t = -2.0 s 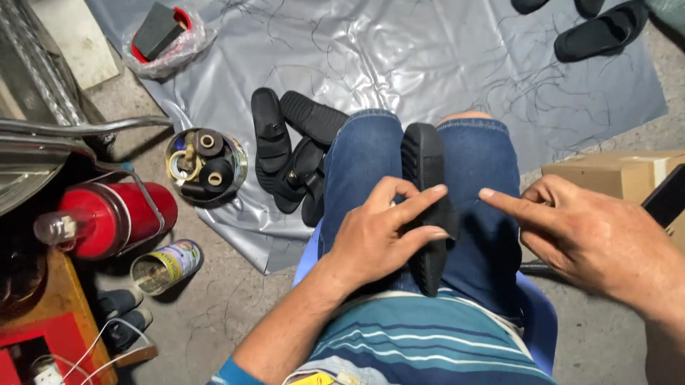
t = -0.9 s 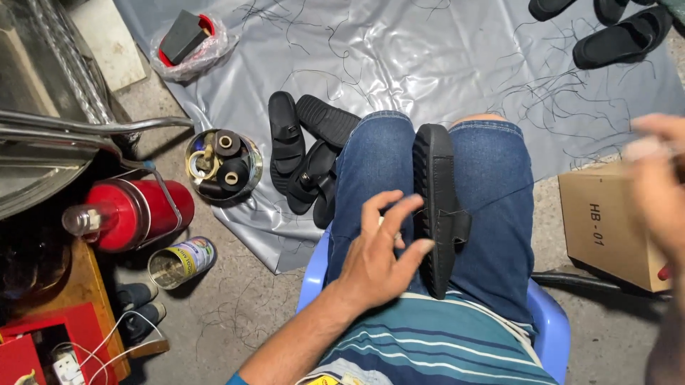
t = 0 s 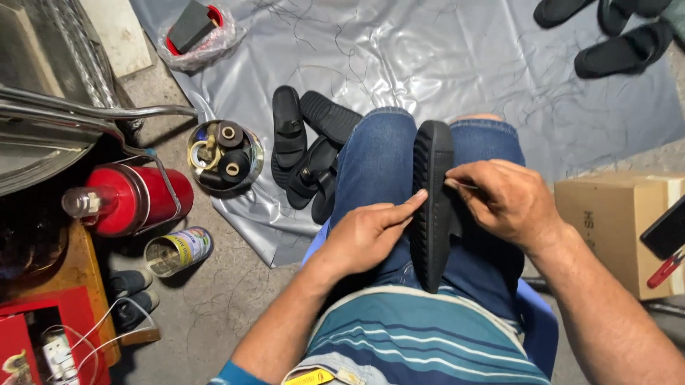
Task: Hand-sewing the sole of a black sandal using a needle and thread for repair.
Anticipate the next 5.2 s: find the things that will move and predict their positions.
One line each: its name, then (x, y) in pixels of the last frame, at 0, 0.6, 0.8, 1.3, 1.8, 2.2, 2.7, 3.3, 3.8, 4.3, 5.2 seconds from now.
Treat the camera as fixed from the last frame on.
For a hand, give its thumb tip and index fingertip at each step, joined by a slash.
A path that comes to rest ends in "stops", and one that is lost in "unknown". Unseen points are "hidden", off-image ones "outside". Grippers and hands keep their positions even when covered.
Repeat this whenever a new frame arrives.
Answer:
sewing needle awl: (462, 184) (441, 200) (437, 199) (439, 201) (437, 198) (435, 195) (456, 196) (479, 197) hidden hidden (472, 190)
black sewing thread: hidden hidden hidden hidden hidden hidden hidden (455, 197) (444, 208) (448, 200) (454, 186)
left hand: (407, 224)/(425, 194) (424, 231)/(418, 196) (423, 224)/(419, 203) (425, 224)/(420, 203) (428, 232)/(423, 206) (430, 226)/(426, 203) (413, 207)/(433, 192) (433, 217)/(439, 175) (433, 202)/(439, 198) (426, 231)/(430, 224) (399, 215)/(425, 188)
right hand: (453, 185)/(452, 176) (478, 218)/(443, 196) (475, 212)/(438, 193) (476, 208)/(438, 193) (462, 208)/(443, 197) (454, 201)/(451, 192) (465, 212)/(446, 190) (533, 220)/(491, 187) (453, 218)/(456, 224) (634, 163)/(627, 165) (460, 185)/(460, 184)

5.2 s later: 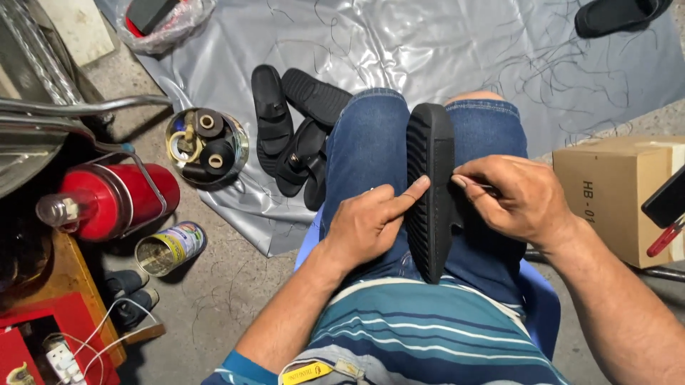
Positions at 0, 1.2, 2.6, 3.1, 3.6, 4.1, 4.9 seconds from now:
sewing needle awl: (474, 183) (440, 185) hidden (437, 184) (458, 183) (477, 182) (456, 204)
black sewing thread: (455, 180) hidden hidden (404, 197) (430, 191) (457, 186) (443, 217)
left hand: (396, 211)/(424, 182) (427, 213)/(422, 192) (424, 216)/(415, 196) (365, 215)/(372, 215) (411, 200)/(422, 172) (427, 208)/(433, 164) (427, 223)/(432, 213)
right hand: (461, 179)/(461, 177) (480, 199)/(443, 179) (460, 189)/(438, 180) (460, 198)/(443, 179) (460, 198)/(440, 178) (535, 206)/(486, 174) (456, 218)/(464, 209)

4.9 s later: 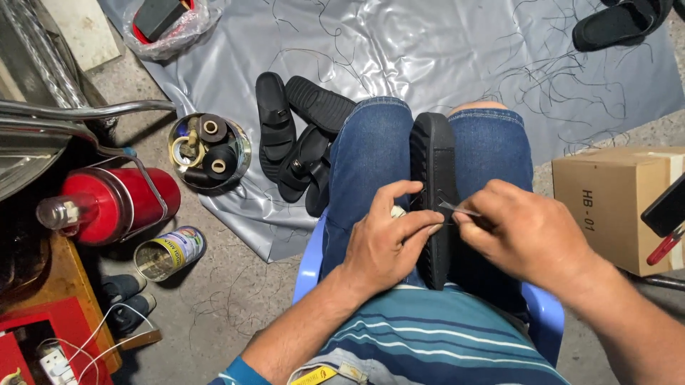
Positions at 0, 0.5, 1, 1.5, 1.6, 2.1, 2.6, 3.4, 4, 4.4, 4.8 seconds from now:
sewing needle awl: (460, 210) (486, 190) (503, 179) (452, 189) (444, 187) (442, 181) (435, 185) (423, 192) (457, 181) (480, 174) (486, 196)
black sewing thread: (448, 222) (458, 194) (419, 195) (383, 196) hidden hidden hidden (395, 200) (437, 190) (467, 182) (442, 188)
left hand: (433, 228)/(438, 219) (403, 214)/(410, 198) (404, 209)/(426, 181) (326, 170)/(329, 154) (403, 198)/(399, 175) (436, 212)/(423, 185) (437, 212)/(433, 191) (369, 214)/(374, 213) (402, 201)/(449, 159) (453, 202)/(454, 168) (427, 183)/(430, 184)
right hand: (461, 224)/(469, 215) (474, 196)/(478, 180) (469, 176)/(469, 175) (493, 208)/(454, 184) (485, 200)/(446, 181) (490, 196)/(443, 176) (477, 202)/(450, 173) (475, 192)/(453, 177) (472, 202)/(446, 174) (533, 195)/(489, 159) (460, 204)/(457, 209)

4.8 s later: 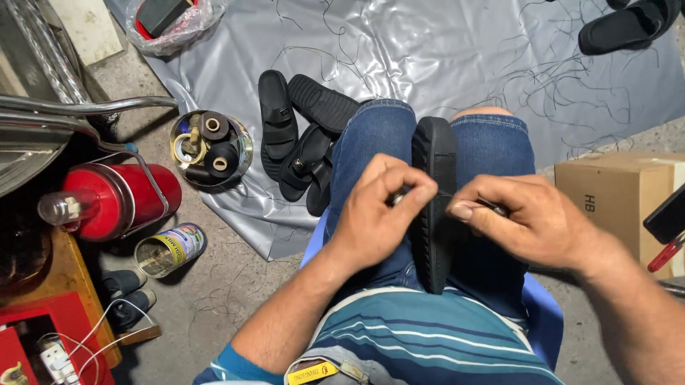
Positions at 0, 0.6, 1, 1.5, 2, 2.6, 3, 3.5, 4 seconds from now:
sewing needle awl: (487, 204) (487, 192) (487, 184) (491, 190) (444, 184) (450, 185) (428, 185) (428, 181) hidden
black sewing thread: (443, 196) (450, 194) (455, 193) (461, 192) hidden hidden hidden hidden hidden
left hand: (428, 191)/(430, 192) (413, 223)/(419, 188) (392, 257)/(429, 245) (383, 204)/(399, 194) (434, 215)/(421, 189) (441, 214)/(436, 193) (443, 213)/(434, 193) (414, 219)/(424, 211) (405, 202)/(449, 162)
right hand: (460, 212)/(457, 216) (564, 134)/(573, 86) (469, 182)/(464, 176) (486, 223)/(471, 159) (482, 195)/(447, 176) (479, 198)/(457, 177) (459, 189)/(464, 184) (472, 195)/(449, 177) (507, 221)/(462, 179)

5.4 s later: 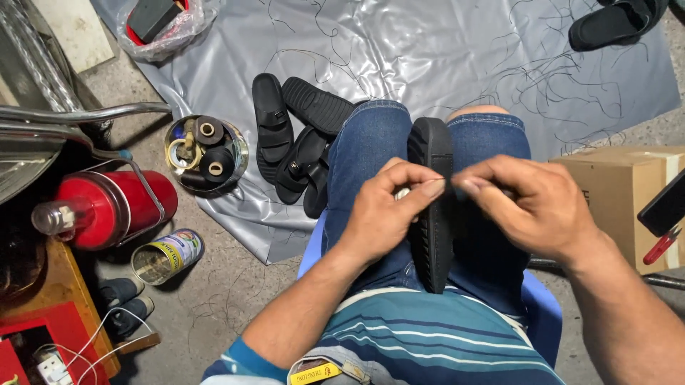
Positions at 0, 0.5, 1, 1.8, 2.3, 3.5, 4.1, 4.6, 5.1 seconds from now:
sewing needle awl: (501, 189) (493, 180) (486, 171) (460, 177) (439, 176) (424, 176) (458, 177) (489, 177) (452, 184)
black sewing thread: (449, 185) hidden hidden (366, 186) hidden hidden hidden (459, 178) (436, 190)
left hand: (438, 187)/(437, 184) (426, 225)/(431, 219) (413, 253)/(436, 258) (298, 161)/(302, 163) (436, 212)/(419, 181) (371, 212)/(377, 207) (399, 195)/(445, 153) (441, 180)/(443, 174) (431, 205)/(432, 197)
right hand: (472, 185)/(462, 184) (491, 214)/(486, 211) (467, 174)/(468, 170) (510, 200)/(468, 172) (483, 188)/(442, 170) (470, 187)/(448, 172) (483, 204)/(444, 172) (518, 186)/(487, 149) (453, 193)/(473, 188)

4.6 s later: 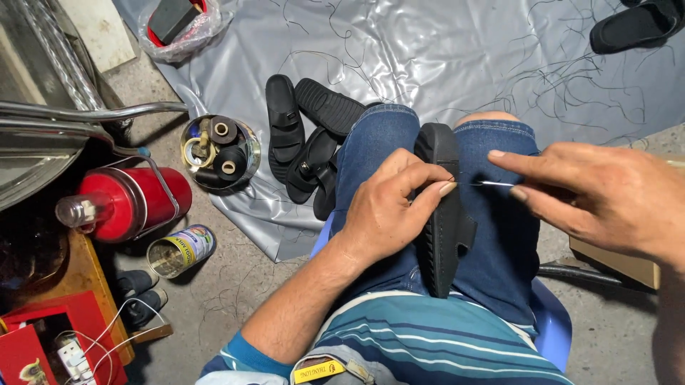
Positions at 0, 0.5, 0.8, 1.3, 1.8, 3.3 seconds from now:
sewing needle awl: (497, 184) (459, 189) (640, 103) (483, 164) (477, 168) (432, 176)
black sewing thread: (466, 184) (442, 195) (461, 189) hidden hidden hidden
left hand: (446, 186)/(449, 180) (437, 211)/(438, 202) (427, 218)/(432, 213) (365, 256)/(393, 260) (411, 209)/(425, 171) (445, 208)/(437, 189)
right hand: (526, 194)/(495, 156) (460, 199)/(481, 194) (578, 121)/(573, 136) (466, 162)/(466, 151) (454, 163)/(452, 152) (463, 179)/(462, 172)

